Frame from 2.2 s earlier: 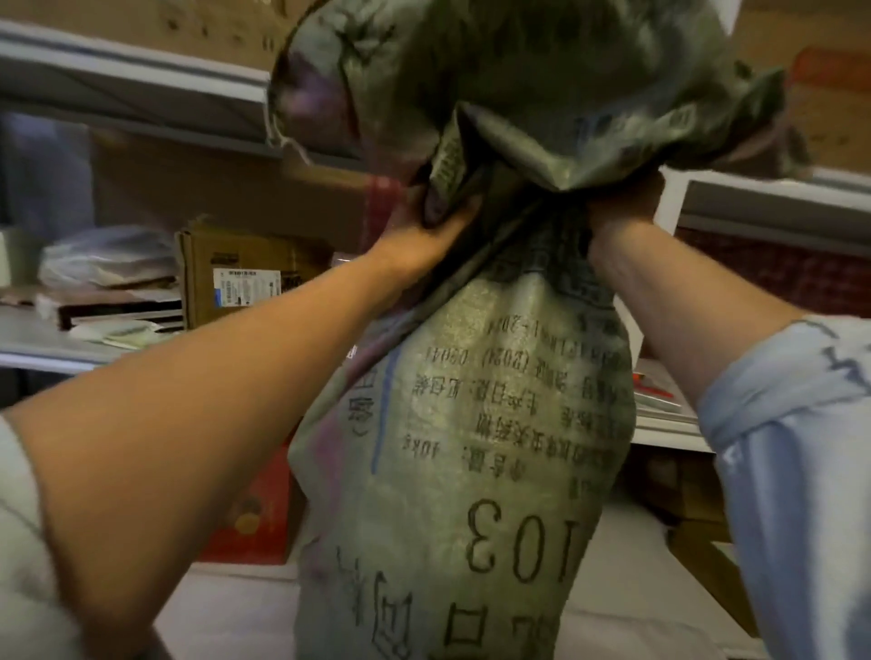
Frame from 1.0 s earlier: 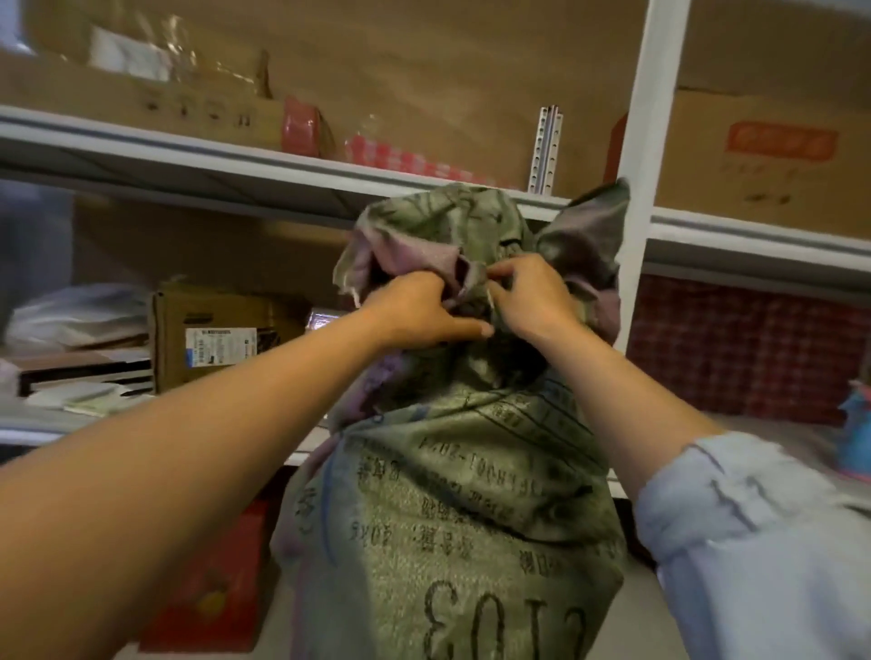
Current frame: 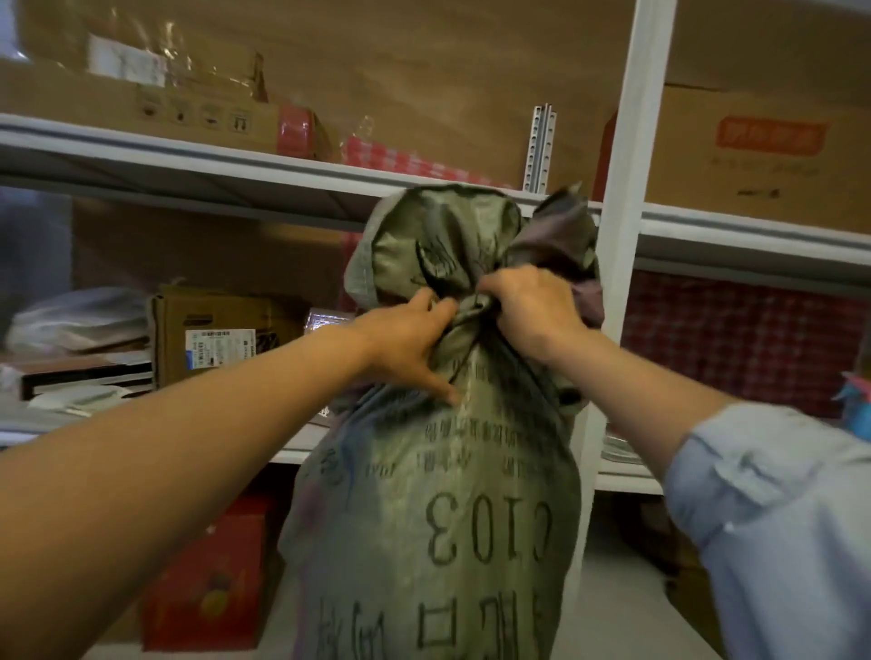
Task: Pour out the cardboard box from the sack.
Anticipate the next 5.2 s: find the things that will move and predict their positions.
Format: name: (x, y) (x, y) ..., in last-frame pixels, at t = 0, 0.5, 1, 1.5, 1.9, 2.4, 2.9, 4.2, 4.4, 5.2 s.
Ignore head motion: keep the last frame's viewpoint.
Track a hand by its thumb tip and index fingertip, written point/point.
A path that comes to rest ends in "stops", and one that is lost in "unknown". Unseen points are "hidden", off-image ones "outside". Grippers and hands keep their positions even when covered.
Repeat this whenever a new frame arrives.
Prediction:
green woven sack: (442, 449) (452, 474) (434, 482) (445, 478) (442, 442) (448, 467) (445, 415) (432, 467) (434, 487) (434, 345)
left hand: (455, 387)/(455, 306) (429, 338)/(452, 322) (423, 365)/(410, 270) (437, 376)/(401, 315) (416, 308)/(418, 294) (441, 357)/(416, 319) (443, 336)/(388, 256) (414, 416)/(371, 332) (401, 420)/(361, 359) (436, 210)/(434, 191)
right hand: (493, 291)/(472, 283) (467, 408)/(486, 303) (479, 356)/(483, 273) (471, 367)/(505, 266) (488, 302)/(499, 304) (510, 320)/(522, 315) (538, 266)/(542, 253) (527, 323)/(542, 314) (512, 366)/(514, 323) (441, 257)/(501, 186)

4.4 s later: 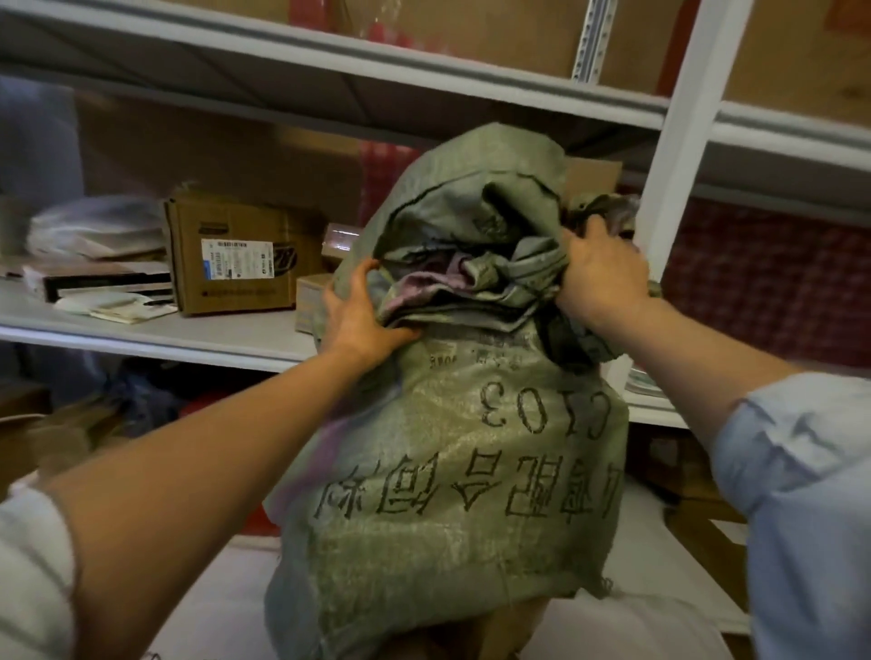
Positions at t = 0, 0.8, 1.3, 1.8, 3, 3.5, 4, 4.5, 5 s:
green woven sack: (456, 401) (466, 253) (413, 364) (412, 383) (408, 375) (452, 358) (434, 380) (420, 383) (504, 351)
left hand: (425, 334)/(383, 269) (479, 83)/(476, 59) (382, 322)/(349, 294) (407, 255)/(357, 223) (401, 317)/(400, 288) (365, 387)/(337, 372) (396, 330)/(396, 330) (398, 333)/(366, 290) (387, 381)/(332, 366)
right hand: (548, 282)/(553, 235) (483, 141)/(560, 54) (451, 318)/(441, 247) (449, 319)/(439, 266) (427, 320)/(442, 259) (540, 241)/(567, 209) (405, 412)/(443, 279) (441, 289)/(466, 258) (541, 236)/(588, 244)

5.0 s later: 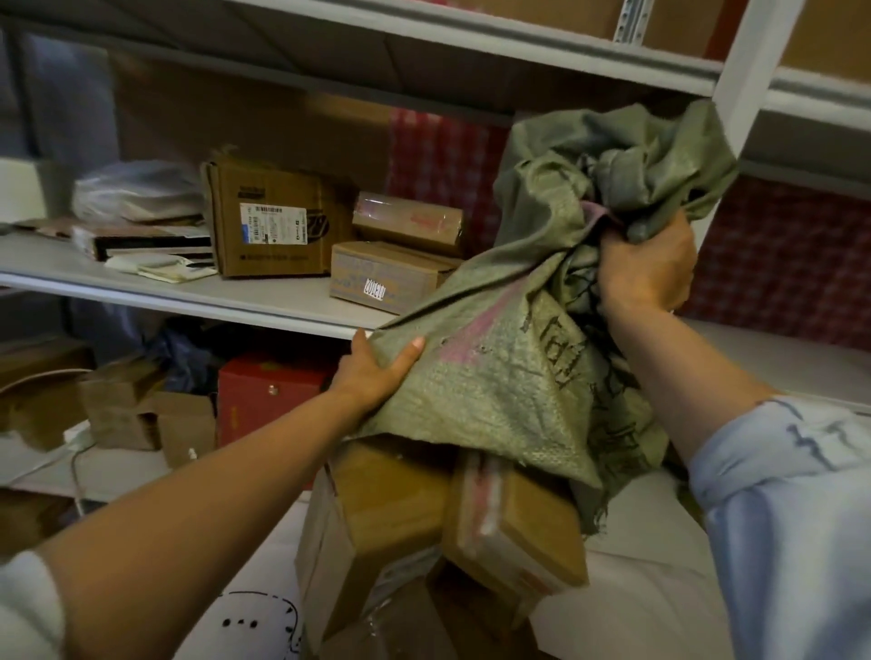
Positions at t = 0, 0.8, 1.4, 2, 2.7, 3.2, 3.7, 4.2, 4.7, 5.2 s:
green woven sack: (544, 313) (560, 354) (564, 364) (613, 318) (532, 318) (487, 277) (479, 267) (506, 271) (480, 390) (467, 418)
left hand: (432, 337)/(373, 326) (623, 480)/(639, 403) (599, 511)/(616, 447) (488, 348)/(426, 279) (429, 391)/(380, 342) (389, 364)/(352, 330) (406, 333)/(382, 312) (424, 329)/(416, 299) (437, 350)/(410, 312) (412, 363)/(400, 349)
right hand: (591, 198)/(635, 209) (624, 296)/(658, 276) (636, 305)/(664, 285) (685, 204)/(715, 181) (545, 169)/(570, 144) (520, 136)/(543, 106) (522, 117)/(550, 87) (559, 123)/(580, 95) (488, 319)/(511, 300) (485, 358)/(509, 350)

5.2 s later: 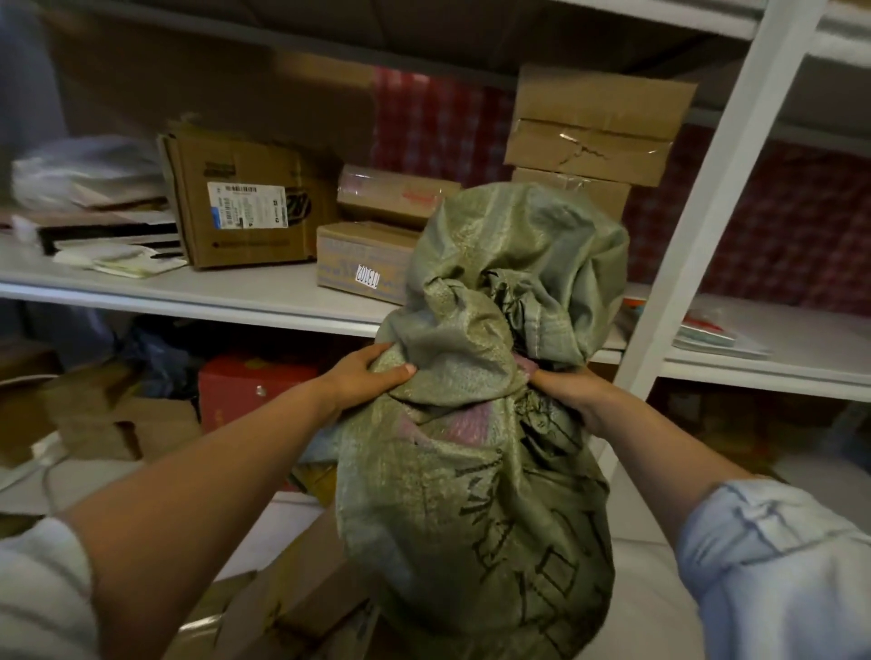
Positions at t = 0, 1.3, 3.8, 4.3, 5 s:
green woven sack: (483, 422) (504, 205) (574, 182) (556, 188) (572, 194)
left hand: (419, 364)/(403, 346) (376, 201)/(380, 189) (428, 246)/(392, 230) (411, 187)/(374, 178) outside
right hand: (502, 355)/(525, 342) (605, 105)/(649, 79) unknown

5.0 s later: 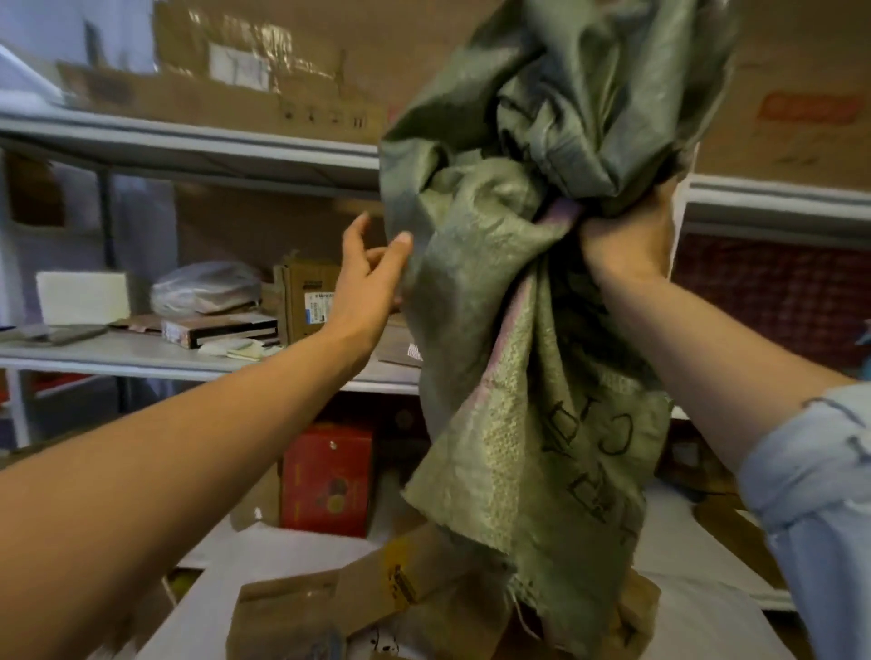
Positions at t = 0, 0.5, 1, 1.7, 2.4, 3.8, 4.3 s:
green woven sack: (544, 313) (294, 319) (216, 383) (193, 394) (202, 351) (149, 434) (130, 445)
left hand: (410, 231)/(371, 207) (195, 286)/(207, 264) (237, 257)/(206, 212) (207, 240)/(204, 212) (221, 420)/(242, 356) (182, 383)/(169, 353) (177, 411)/(189, 417)
right hand: (568, 195)/(646, 151) (504, 165)/(534, 170) (325, 229)/(340, 223) (249, 221)/(290, 250) (353, 226)/(351, 220) (263, 351)/(293, 339) (187, 423)/(198, 421)

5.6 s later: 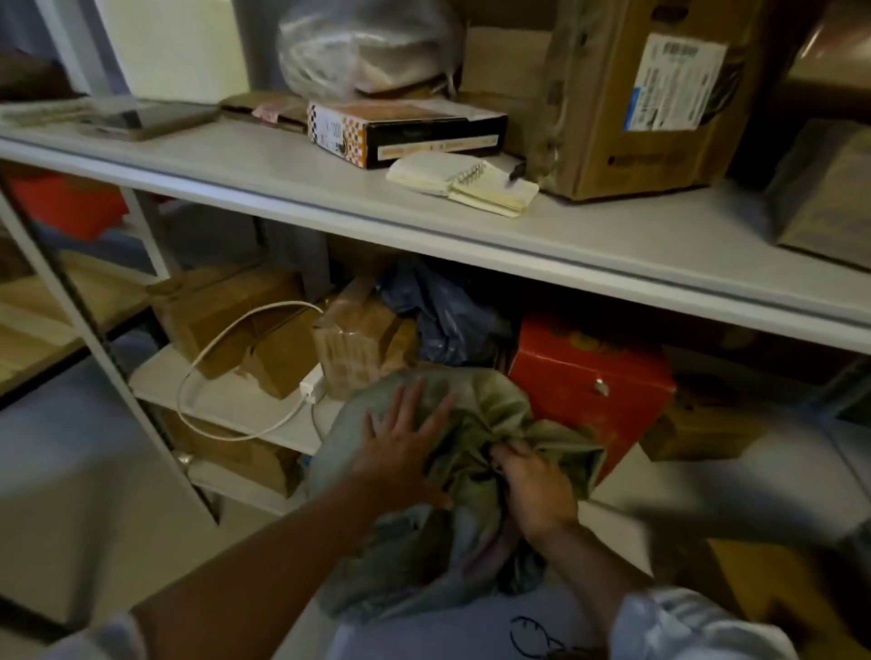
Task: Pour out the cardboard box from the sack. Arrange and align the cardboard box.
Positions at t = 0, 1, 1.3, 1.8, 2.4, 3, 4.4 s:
green woven sack: (442, 490) (434, 467) (425, 467) (418, 451) (410, 428) stops
left hand: (457, 503)/(456, 392) (469, 454)/(464, 421) (481, 509)/(482, 444) (493, 490)/(493, 420) (834, 614)/(810, 485) outside outside
right hand: (497, 470)/(483, 446) (458, 485)/(487, 442) (473, 496)/(500, 443) (540, 520)/(553, 456) (831, 609)/(824, 504) outside outside

